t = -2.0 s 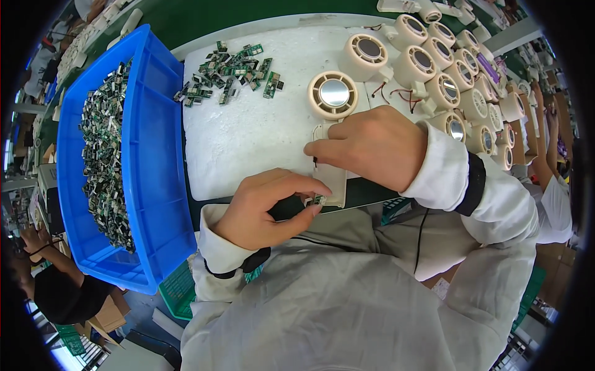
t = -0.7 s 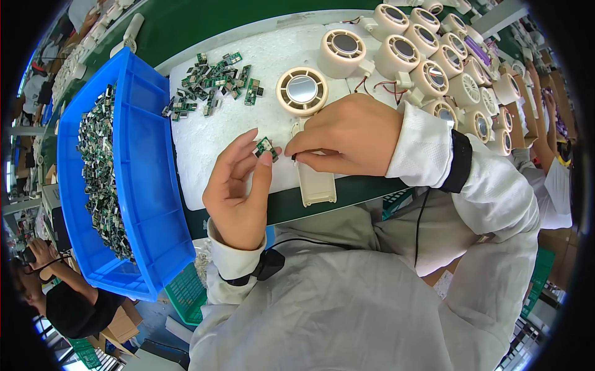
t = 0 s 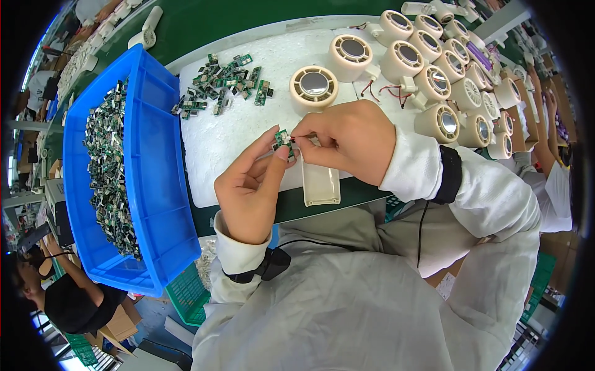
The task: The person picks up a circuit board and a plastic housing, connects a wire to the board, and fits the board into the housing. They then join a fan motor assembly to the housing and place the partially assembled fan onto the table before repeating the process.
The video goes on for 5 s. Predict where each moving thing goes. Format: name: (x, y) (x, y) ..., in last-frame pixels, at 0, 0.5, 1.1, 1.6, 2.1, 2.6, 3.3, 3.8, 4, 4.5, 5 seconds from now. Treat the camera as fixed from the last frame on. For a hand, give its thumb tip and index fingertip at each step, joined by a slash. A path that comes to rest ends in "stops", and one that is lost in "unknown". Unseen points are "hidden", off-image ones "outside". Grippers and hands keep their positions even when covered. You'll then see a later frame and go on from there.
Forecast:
cream handheld fan with open handle: (316, 116) (316, 114) (316, 143) (314, 141) (318, 137) (312, 124) (311, 129) (310, 128) (310, 127) (312, 128) (304, 126)
small green circuit board: (284, 143) (285, 142) (293, 165) (290, 163) (295, 162) (287, 155) (292, 155) (294, 155) (295, 154) (307, 155) (296, 146)
left hand: (285, 155)/(275, 129) (284, 156)/(280, 131) (283, 178)/(287, 156) (281, 176)/(287, 154) (290, 175)/(293, 152) (280, 166)/(282, 142) (287, 166)/(288, 141) (290, 166)/(289, 141) (292, 166)/(290, 139) (298, 170)/(301, 148) (292, 166)/(290, 139)
right hand: (307, 147)/(301, 135) (306, 144)/(300, 133) (311, 162)/(303, 152) (306, 163)/(300, 152) (312, 162)/(306, 151) (312, 166)/(298, 156) (316, 168)/(312, 157) (315, 150)/(314, 139) (316, 157)/(314, 145) (325, 158)/(324, 147) (310, 157)/(312, 149)

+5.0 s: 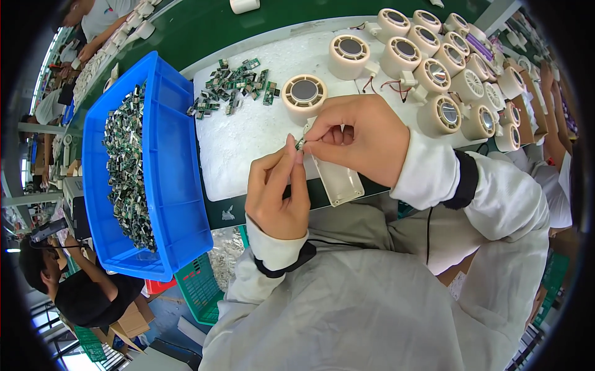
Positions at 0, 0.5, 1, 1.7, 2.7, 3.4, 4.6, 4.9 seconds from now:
cream handheld fan with open handle: (313, 127) (319, 112) outside outside hidden hidden hidden hidden
small green circuit board: (300, 144) (285, 90) outside hidden hidden hidden hidden hidden
cream handheld fan with open handle: hidden outside outside outside (327, 121) (325, 130) (332, 153) (341, 153)
small green circuit board: hidden hidden hidden (210, 138) (238, 169) (328, 197) (319, 167) (322, 171)
left hand: (298, 164)/(294, 137) (240, 134)/(214, 102) (217, 145)/(206, 127) (210, 146)/(200, 135) (243, 171)/(239, 155) (326, 203)/(327, 185) (311, 179)/(316, 155) (313, 183)/(320, 161)
right hand: (313, 153)/(315, 146) (305, 90)/(307, 82) outside outside (353, 172)/(364, 169) (330, 162)/(313, 151) (338, 172)/(333, 163) (342, 175)/(338, 164)

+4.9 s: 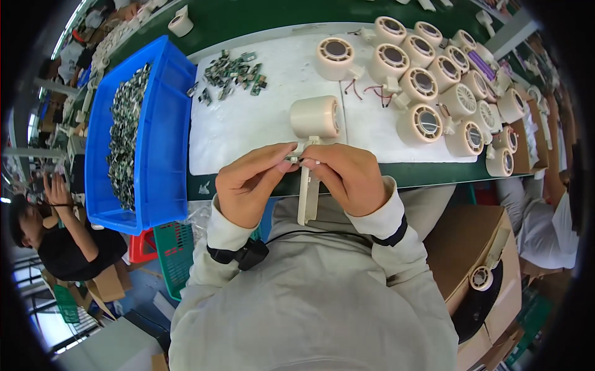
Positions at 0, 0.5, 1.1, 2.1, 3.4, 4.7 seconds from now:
cream handheld fan with open handle: (312, 144) (340, 150) (339, 159) (331, 155) (316, 138) hidden
small green circuit board: (293, 159) (309, 166) (308, 180) (312, 166) (292, 163) hidden
left hand: (284, 169)/(291, 149) (299, 173)/(310, 155) (297, 188)/(309, 170) (301, 173)/(311, 154) (304, 193)/(295, 135) outside
right hand: (311, 165)/(308, 154) (328, 176)/(329, 161) (323, 189)/(326, 172) (335, 190)/(327, 179) (303, 179)/(304, 167) (317, 176)/(308, 148)

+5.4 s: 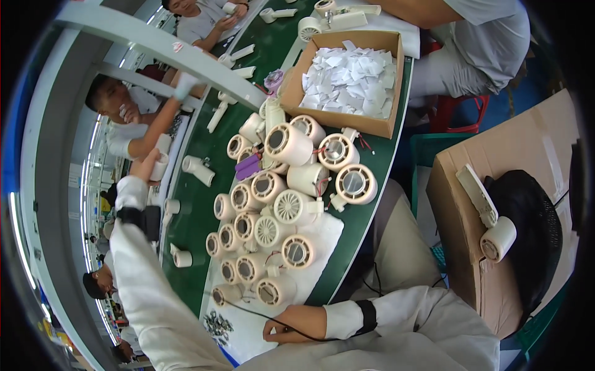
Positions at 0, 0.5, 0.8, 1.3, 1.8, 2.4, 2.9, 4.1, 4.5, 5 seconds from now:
cream handheld fan with open handle: (160, 160) (249, 359) (261, 339) (256, 342) (257, 340) (271, 334) (274, 334) (256, 343) (263, 339) (266, 337)
small green circuit board: hidden hidden hidden hidden (255, 351) (277, 356) (297, 365) (294, 355) (272, 360) hidden
left hand: (160, 156)/(156, 164) outside/(232, 349) (252, 358)/(229, 347) (236, 317)/(225, 311) (252, 354)/(248, 346) (282, 359)/(272, 350) (302, 364)/(291, 359) (300, 356)/(289, 349) (281, 355)/(272, 353) (279, 343)/(272, 344)
right hand: (271, 341)/(268, 338) (284, 355)/(258, 332) (303, 340)/(268, 337) (286, 353)/(264, 338) (280, 344)/(265, 343) (288, 346)/(274, 344) (301, 349)/(293, 344) (282, 346)/(268, 346) (288, 347)/(276, 344) (283, 341)/(268, 337)

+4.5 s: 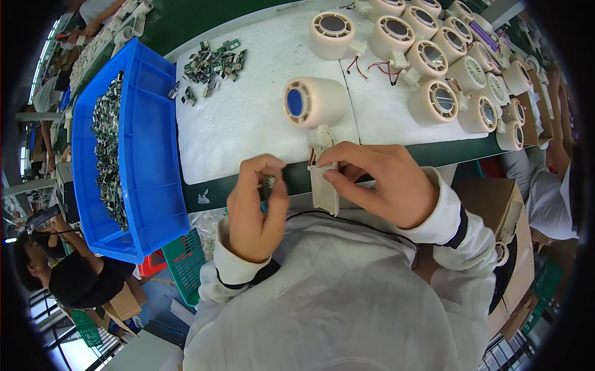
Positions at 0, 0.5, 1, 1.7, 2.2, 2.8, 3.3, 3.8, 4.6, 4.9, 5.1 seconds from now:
cream handheld fan with open handle: (320, 137) (322, 135) (327, 142) (328, 143) (335, 144) (354, 139) (356, 134) (363, 128) (359, 136) (357, 138) (356, 142)
small green circuit board: (268, 184) hidden hidden hidden (291, 170) (322, 207) (343, 232) (269, 153) (342, 145) (342, 153) (337, 156)
left hand: (294, 184)/(282, 171) (306, 163)/(299, 157) (291, 165)/(292, 156) (310, 167)/(307, 158) (291, 170)/(290, 151) (317, 214)/(315, 202) (339, 236)/(344, 220) (272, 163)/(277, 146) (330, 155)/(338, 129) (327, 161)/(340, 138) (325, 166)/(338, 145)
right hand: (336, 180)/(324, 162) (327, 165)/(316, 141) (322, 165)/(324, 158) (324, 169)/(324, 157) (331, 171)/(327, 158) (350, 162)/(347, 153) (352, 163)/(348, 152) (358, 156)/(355, 148) (360, 159)/(359, 147) (360, 163)/(359, 150) (358, 166)/(356, 154)

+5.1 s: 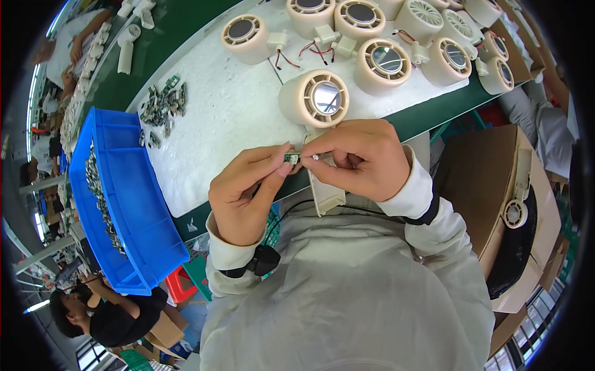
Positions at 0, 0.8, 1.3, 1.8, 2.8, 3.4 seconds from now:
cream handheld fan with open handle: (318, 134) (311, 132) (314, 132) (308, 132) outside outside
left hand: (284, 172)/(288, 148) (280, 169)/(279, 143) (286, 171)/(286, 146) (287, 167)/(284, 144) outside outside
right hand: (317, 164)/(308, 152) (315, 164)/(303, 151) (316, 158)/(315, 147) (307, 163)/(304, 151) (268, 193)/(261, 168) (286, 184)/(274, 152)

